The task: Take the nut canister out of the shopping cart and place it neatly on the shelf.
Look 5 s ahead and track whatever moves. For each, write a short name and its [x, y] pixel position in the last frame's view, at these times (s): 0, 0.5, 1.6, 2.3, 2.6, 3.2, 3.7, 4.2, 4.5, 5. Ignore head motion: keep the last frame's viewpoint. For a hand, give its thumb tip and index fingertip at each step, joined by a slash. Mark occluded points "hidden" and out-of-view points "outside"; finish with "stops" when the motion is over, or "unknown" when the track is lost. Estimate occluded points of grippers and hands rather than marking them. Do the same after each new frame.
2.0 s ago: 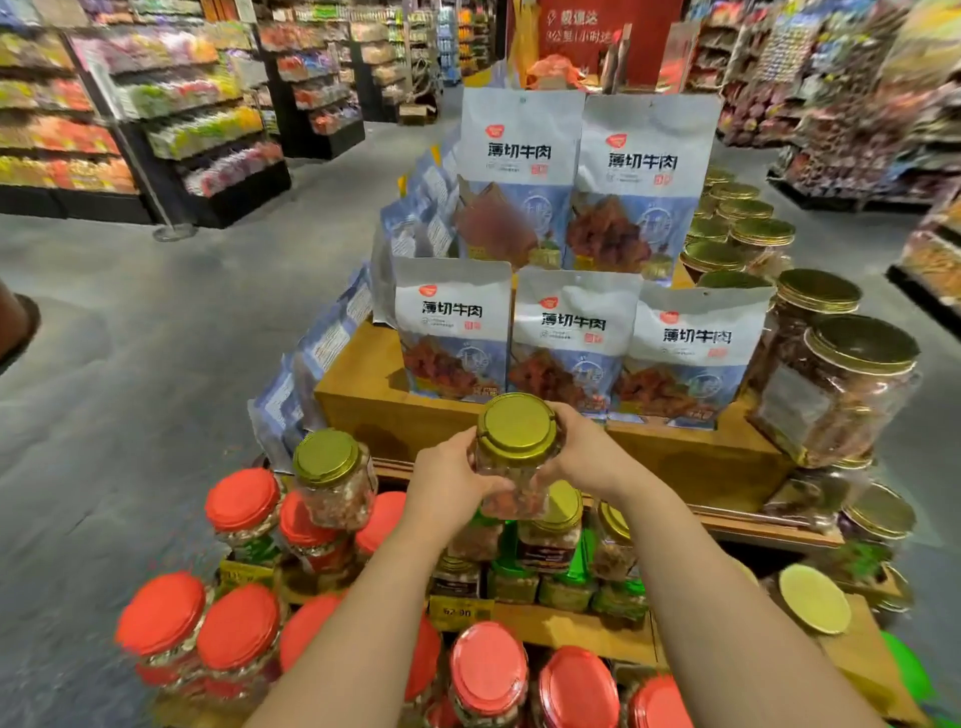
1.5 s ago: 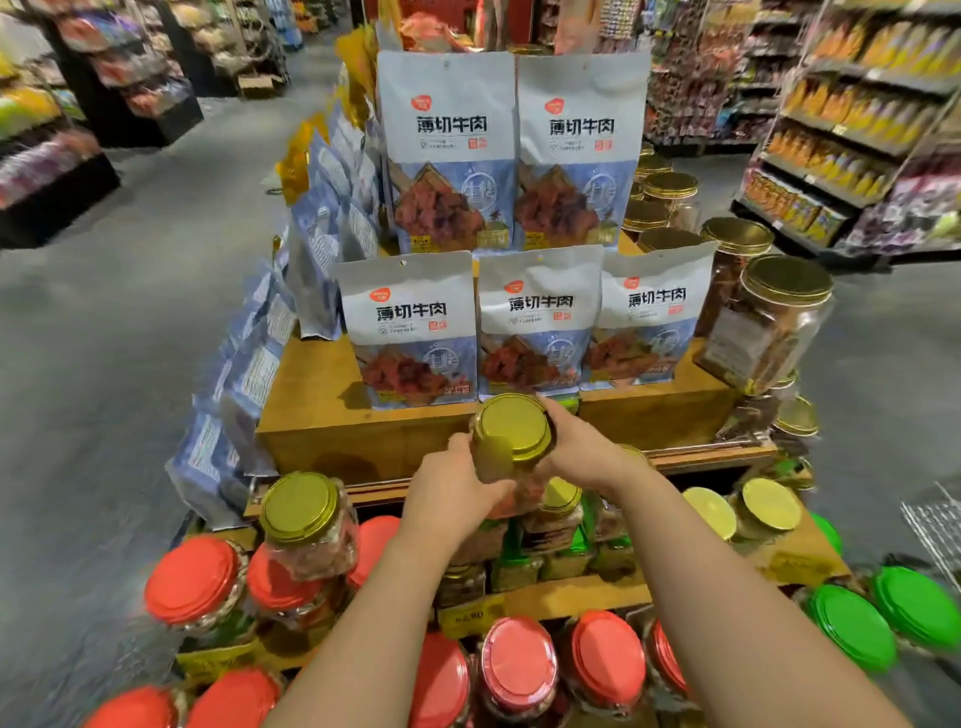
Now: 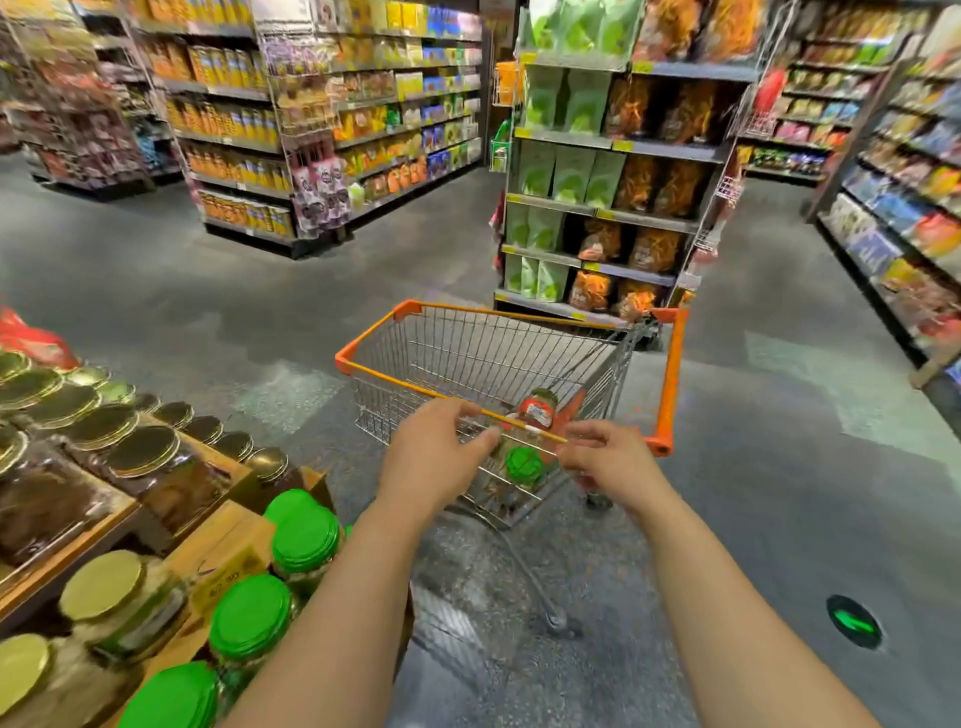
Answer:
nut jar with green lid: [518, 470] [518, 470] [518, 465] [503, 470] [500, 476] [500, 435] [446, 319] [97, 404] outside outside
left hand: [498, 423]/[481, 408] [501, 372]/[499, 363] [495, 453]/[503, 450] [499, 464]/[501, 458] [499, 462]/[498, 468] [498, 425]/[488, 424] [456, 337]/[430, 289] [112, 418]/outside outside outside
right hand: [558, 456]/[560, 434] [546, 378]/[550, 369] [518, 460]/[522, 460] [508, 469]/[509, 463] [506, 474]/[501, 468] [499, 430]/[504, 433] [447, 305]/[456, 320] [53, 348]/[111, 384] outside outside

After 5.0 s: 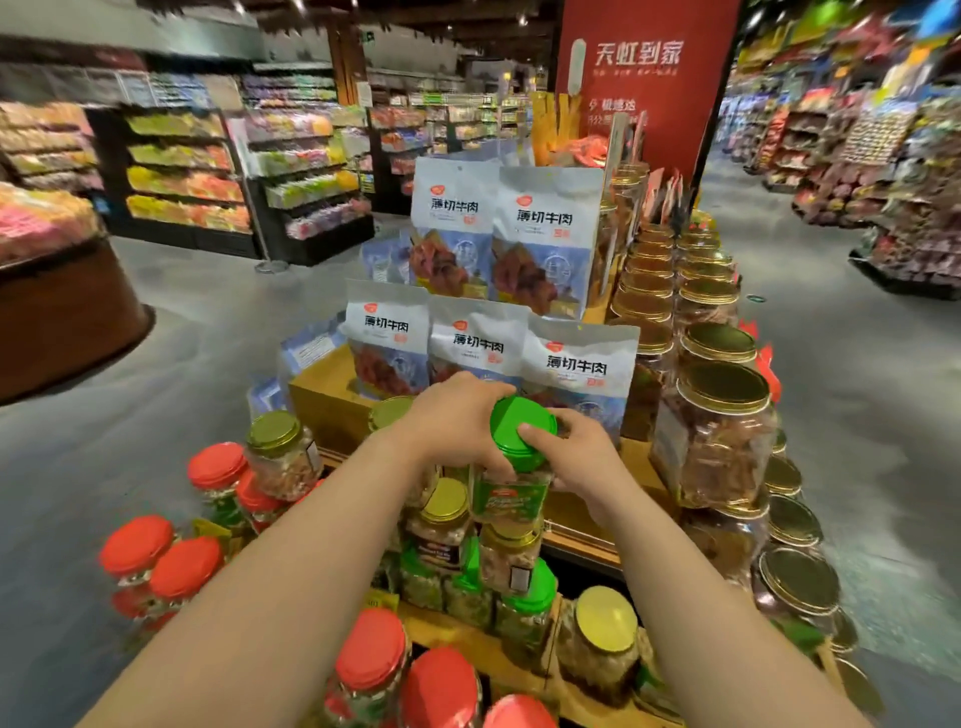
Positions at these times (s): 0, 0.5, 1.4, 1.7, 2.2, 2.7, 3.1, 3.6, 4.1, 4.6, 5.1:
nut jar with green lid: [514, 462] [480, 475] [480, 473] [480, 473] hidden hidden hidden hidden hidden hidden hidden
left hand: [516, 479]/[514, 386] [462, 476]/[484, 416] [591, 522]/[625, 443] outside/[950, 695] unknown
right hand: [514, 423]/[527, 414] [474, 433]/[493, 432] [626, 521]/[646, 519] outside unknown

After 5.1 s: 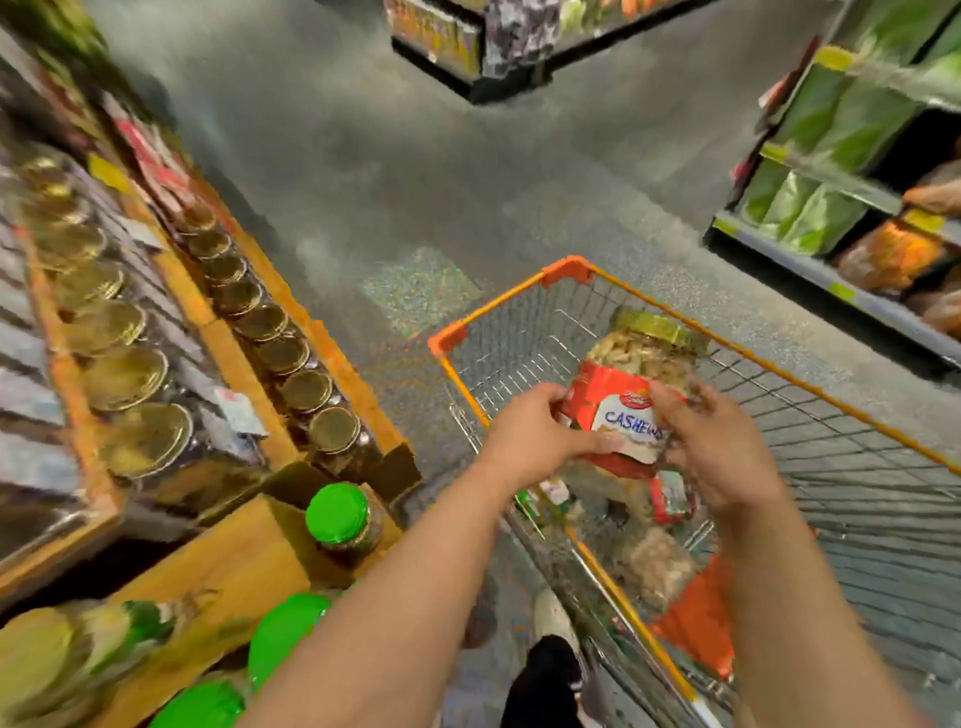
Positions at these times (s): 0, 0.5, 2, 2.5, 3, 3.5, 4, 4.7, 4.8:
red-label cashew jar with gold lid: [631, 398] [234, 439] [219, 554] stops
green-label cashew jar with gold lid: [547, 503] [547, 503] [547, 503] [547, 503] [547, 503] [546, 495] [562, 465] [339, 320] [105, 342]
left hand: [624, 445]/[583, 415] [154, 548]/[112, 452] [163, 571]/[130, 520] [472, 403]/[437, 380] [581, 417]/[550, 422] [547, 446]/[516, 461] [576, 416]/[542, 436] [319, 260]/[288, 259] [75, 295]/[87, 269]
right hand: [644, 391]/[648, 379] [168, 500]/[207, 432] [223, 578]/[238, 493] [549, 437]/[560, 396] [610, 471]/[616, 456] [562, 490]/[569, 488] [574, 463]/[584, 460] [376, 370]/[406, 317] [222, 399]/[258, 321]

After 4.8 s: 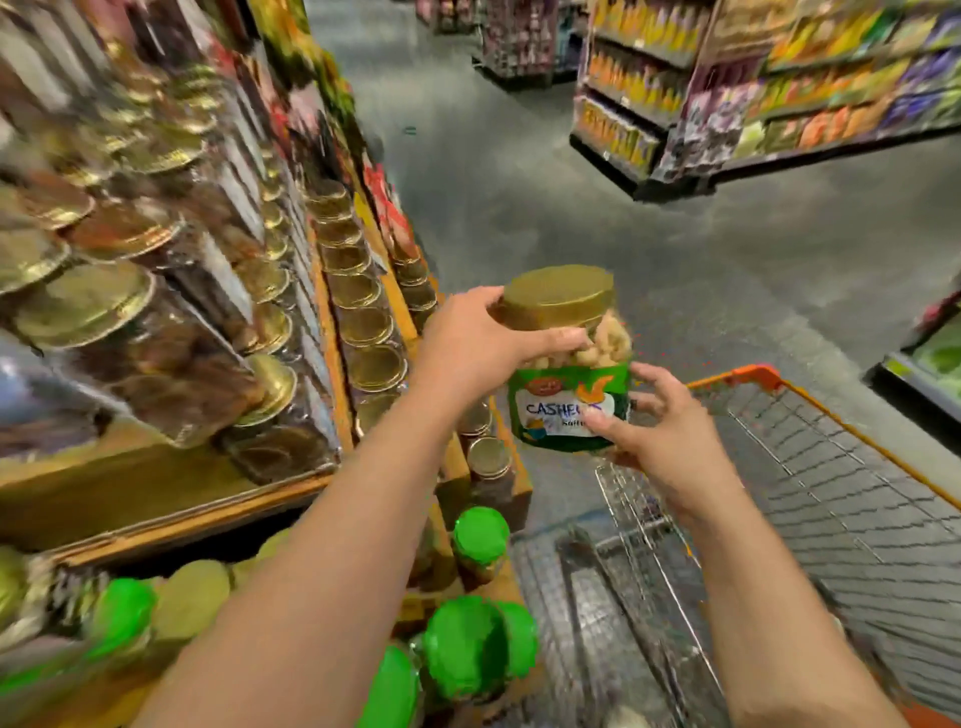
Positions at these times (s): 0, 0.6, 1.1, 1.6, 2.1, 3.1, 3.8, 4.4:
green-label cashew jar with gold lid: [568, 363] [101, 510] [155, 545] [133, 576] [114, 586] stops
red-label cashew jar with gold lid: [813, 636] [813, 636] [813, 636] [813, 636] [813, 636] [813, 636] [812, 635] [804, 591]
left hand: [592, 334]/[546, 311] [129, 504]/[83, 450] [191, 563]/[135, 510] [183, 598]/[126, 526] [220, 546]/[145, 469] [914, 576]/[838, 543] [812, 609]/[755, 615] [809, 553]/[749, 561]
right hand: [582, 418]/[614, 369] [191, 548]/[222, 474] [227, 580]/[253, 507] [217, 593]/[246, 511] [245, 588]/[284, 486] [955, 648]/outside [848, 636]/[869, 650] [837, 582]/[858, 600]

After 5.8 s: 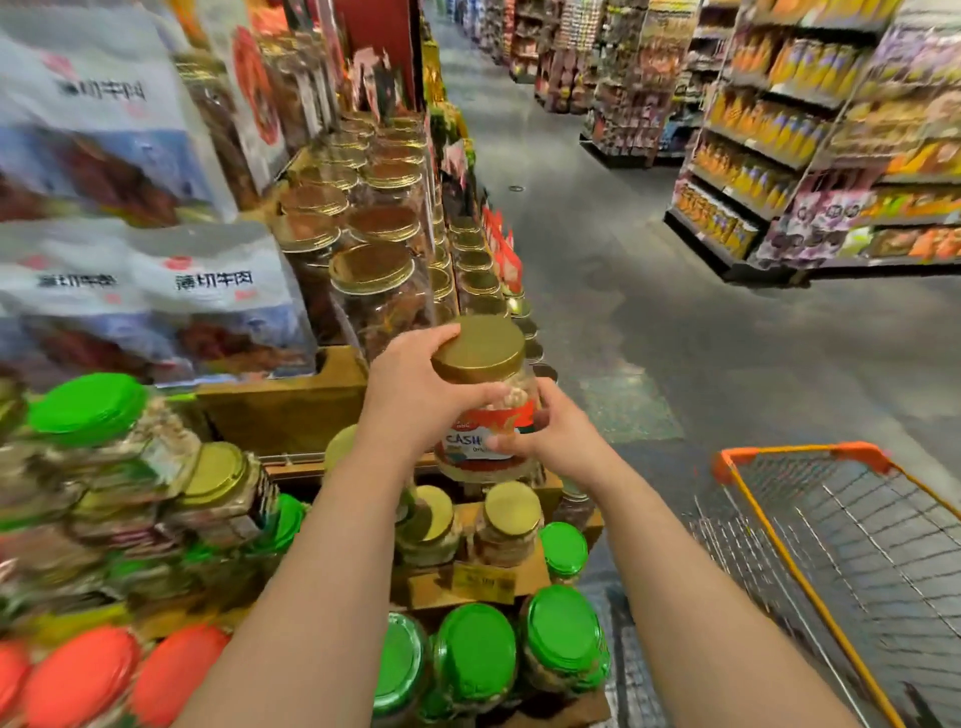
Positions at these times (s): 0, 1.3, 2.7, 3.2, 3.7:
red-label cashew jar with gold lid: [483, 402] [483, 469] hidden hidden hidden
left hand: [510, 384]/[452, 317] [504, 482]/[468, 413] outside outside outside
right hand: [486, 447]/[507, 393] [489, 508]/[501, 444] outside outside outside

